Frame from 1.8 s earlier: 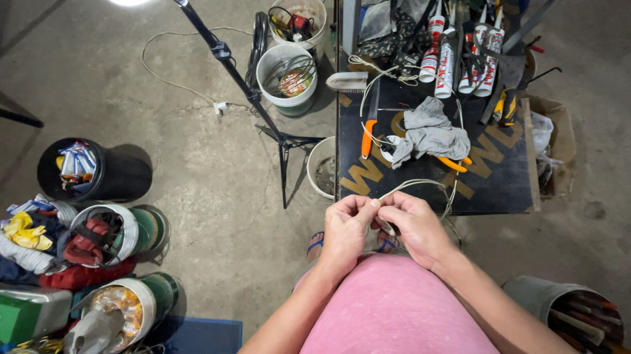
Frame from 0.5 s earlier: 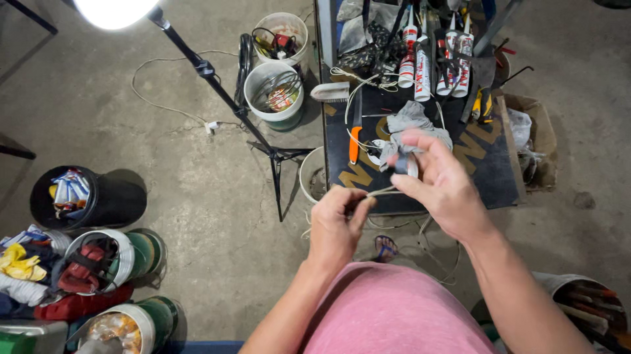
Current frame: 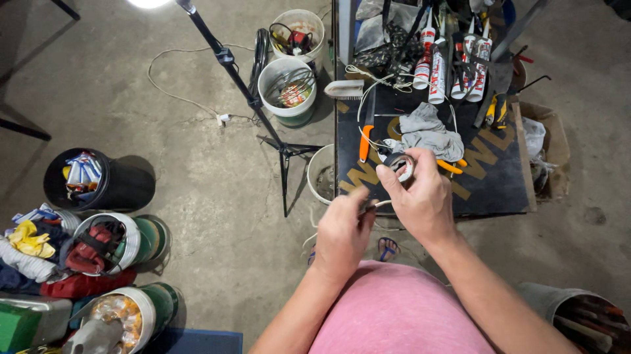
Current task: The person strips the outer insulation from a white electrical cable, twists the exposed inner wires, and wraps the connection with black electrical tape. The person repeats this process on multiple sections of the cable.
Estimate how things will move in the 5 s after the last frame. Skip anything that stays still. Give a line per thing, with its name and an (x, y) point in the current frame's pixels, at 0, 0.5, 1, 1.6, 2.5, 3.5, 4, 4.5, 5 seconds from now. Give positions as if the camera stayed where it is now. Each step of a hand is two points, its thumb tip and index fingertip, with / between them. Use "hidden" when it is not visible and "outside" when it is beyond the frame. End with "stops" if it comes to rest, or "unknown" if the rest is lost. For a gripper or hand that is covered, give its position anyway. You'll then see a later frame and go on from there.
white electrical cable: (383, 203) (384, 209) (390, 194) (447, 175) (429, 149) (413, 141) (427, 150) (458, 162) (471, 156)
black electrical tape roll: (399, 167) (399, 174) (412, 147) (522, 112) (497, 114) (415, 188) stops
light grey rag: (428, 135) (428, 135) (428, 135) (428, 135) (428, 135) (428, 135) (428, 129) (507, 74) (413, 180)
left hand: (377, 207)/(363, 190) (377, 217)/(386, 216) (370, 180)/(386, 199) (385, 201)/(388, 207) (378, 178)/(377, 187) (382, 162)/(381, 169) (384, 173)/(385, 179) (414, 180)/(413, 180) (422, 167)/(423, 165)
right hand: (380, 169)/(405, 156) (379, 182)/(403, 158) (392, 148)/(417, 134) (504, 110)/(521, 110) (485, 109)/(499, 106) (410, 205)/(412, 186) (444, 145)/(446, 142) (531, 62)/(539, 50) (496, 128)/(479, 131)

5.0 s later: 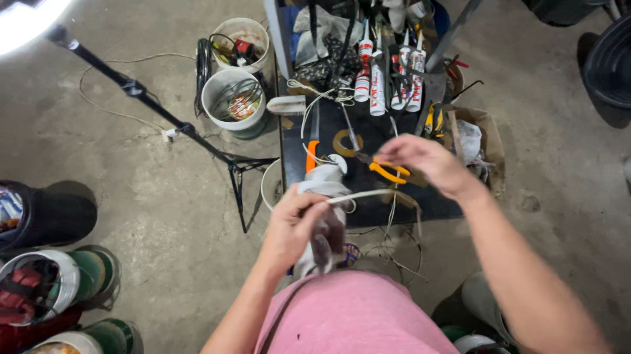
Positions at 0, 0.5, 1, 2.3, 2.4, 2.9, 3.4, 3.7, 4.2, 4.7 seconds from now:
white electrical cable: (373, 193) (306, 205) (286, 230) (316, 212) (321, 216) (339, 237) (350, 222) (345, 222) (299, 232) (297, 233)
light grey rag: (323, 216) (266, 226) (178, 210) (268, 236) (270, 237) (239, 164) (382, 122) (379, 147) stops
left hand: (325, 207)/(327, 204) (255, 230)/(261, 230) (172, 231)/(145, 226) (257, 242)/(268, 239) (257, 239)/(265, 240) (256, 158)/(251, 151) (376, 85)/(353, 75) (259, 172)/(266, 157) (134, 262)/(133, 260) (275, 238)/(286, 242)
right hand: (395, 163)/(382, 164) (359, 213)/(353, 209) (300, 229)/(307, 234) (354, 195)/(360, 198) (362, 196)/(366, 200) (354, 234)/(356, 237) (367, 221)/(368, 223) (363, 223)/(366, 227) (319, 235)/(323, 239) (314, 232)/(319, 237)

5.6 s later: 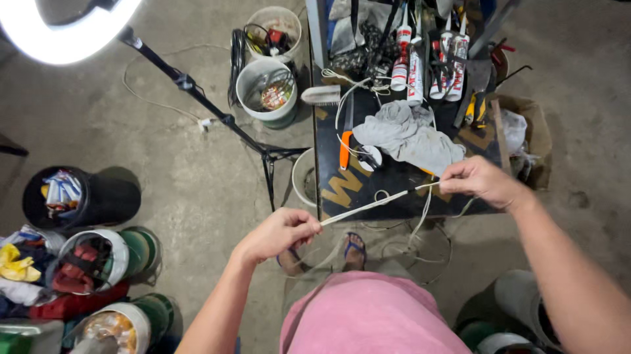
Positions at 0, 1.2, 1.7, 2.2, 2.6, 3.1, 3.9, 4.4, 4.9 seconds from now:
white electrical cable: (380, 203) (349, 232) (342, 208) (359, 184) (371, 188) (371, 198) (371, 205) (366, 202) (367, 200)
black electrical tape roll: (382, 197) (373, 203) (372, 171) (347, 220) (349, 233) (346, 234) (343, 238) stops
left hand: (316, 226)/(316, 238) (302, 258)/(306, 264) (314, 235)/(318, 238) (325, 214)/(333, 214) (332, 221)/(336, 220) (328, 232)/(338, 225) (332, 228)/(334, 231) stops
right hand: (444, 189)/(442, 191) (375, 218)/(375, 206) (377, 183)/(377, 177) (359, 230)/(349, 217) (361, 243)/(348, 229) (354, 243)/(345, 235) (349, 246)/(344, 248) (346, 242)/(340, 245) (343, 234)/(336, 228)

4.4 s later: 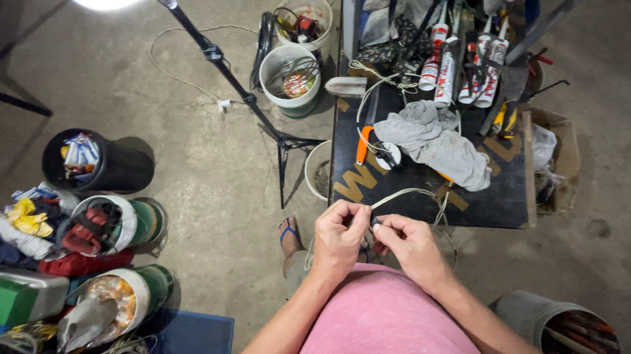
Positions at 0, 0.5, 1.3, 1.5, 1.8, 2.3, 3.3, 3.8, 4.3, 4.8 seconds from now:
white electrical cable: (406, 191) (406, 189) (411, 194) (411, 194) (412, 195) (389, 193) (352, 211) (362, 195) (405, 178) (405, 171)
black electrical tape roll: (376, 224) (374, 223) (377, 221) (379, 223) (379, 228) (355, 208) (361, 188) (375, 199) (379, 218) (382, 221)
left hand: (366, 208)/(367, 215) (366, 209)/(370, 212) (366, 211)/(372, 218) (373, 214)/(375, 217) (374, 214)/(376, 219) (372, 204)/(370, 203) (367, 201)/(344, 189) (365, 199)/(363, 204) (369, 195)/(372, 198) (370, 191)/(376, 197)
right hand: (378, 229)/(371, 232) (378, 221)/(370, 214) (381, 224)/(373, 220) (383, 225)/(374, 221) (383, 226)/(374, 222) (401, 187)/(408, 187) (371, 181)/(365, 168) (382, 181)/(378, 192) (381, 207)/(372, 203) (376, 204)/(374, 206)

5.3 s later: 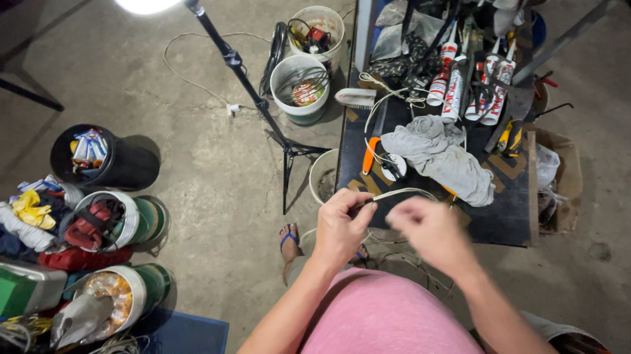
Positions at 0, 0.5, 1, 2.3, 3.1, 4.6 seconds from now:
white electrical cable: (402, 191) (373, 215) (357, 217) (407, 181) (384, 184) (407, 209)
black electrical tape roll: (356, 208) (365, 229) (357, 197) (386, 234) (423, 210) (444, 176)
left hand: (372, 205)/(370, 199) (383, 223)/(383, 205) (366, 208)/(354, 199) (371, 205)/(372, 213) (366, 198)/(364, 190) (384, 204)/(390, 217)
right hand: (393, 212)/(391, 206) (361, 190)/(356, 188) (373, 192)/(365, 185) (375, 218)/(369, 218) (407, 189)/(398, 191) (411, 168)/(419, 177)

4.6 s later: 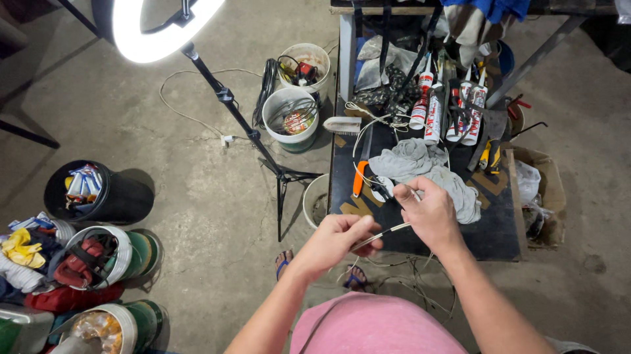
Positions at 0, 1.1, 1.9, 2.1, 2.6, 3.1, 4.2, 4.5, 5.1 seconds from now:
white electrical cable: (392, 229) (399, 181) (414, 173) (414, 166) (425, 144) (475, 138) (363, 268) (354, 261) (291, 270)
black electrical tape roll: (413, 195) (460, 120) (400, 245) (395, 233) (400, 238) stops
light grey rag: (426, 171) (426, 171) (426, 171) (426, 171) (423, 167) (488, 164) (311, 307) (260, 300) (178, 322)
left hand: (370, 225)/(377, 238) (332, 222)/(339, 228) (355, 203)/(362, 209) (359, 193)/(365, 197) (367, 181)/(373, 186) (404, 165)/(412, 171) (340, 258)/(348, 268) (298, 246)/(304, 251) (269, 282)/(267, 267)
right hand: (393, 190)/(403, 198) (458, 108)/(461, 126) (383, 246)/(399, 237) (381, 237)/(396, 225) (431, 189)/(434, 180) (515, 170)/(515, 171) (382, 268)/(383, 251) (380, 259)/(377, 257) (289, 268)/(293, 265)

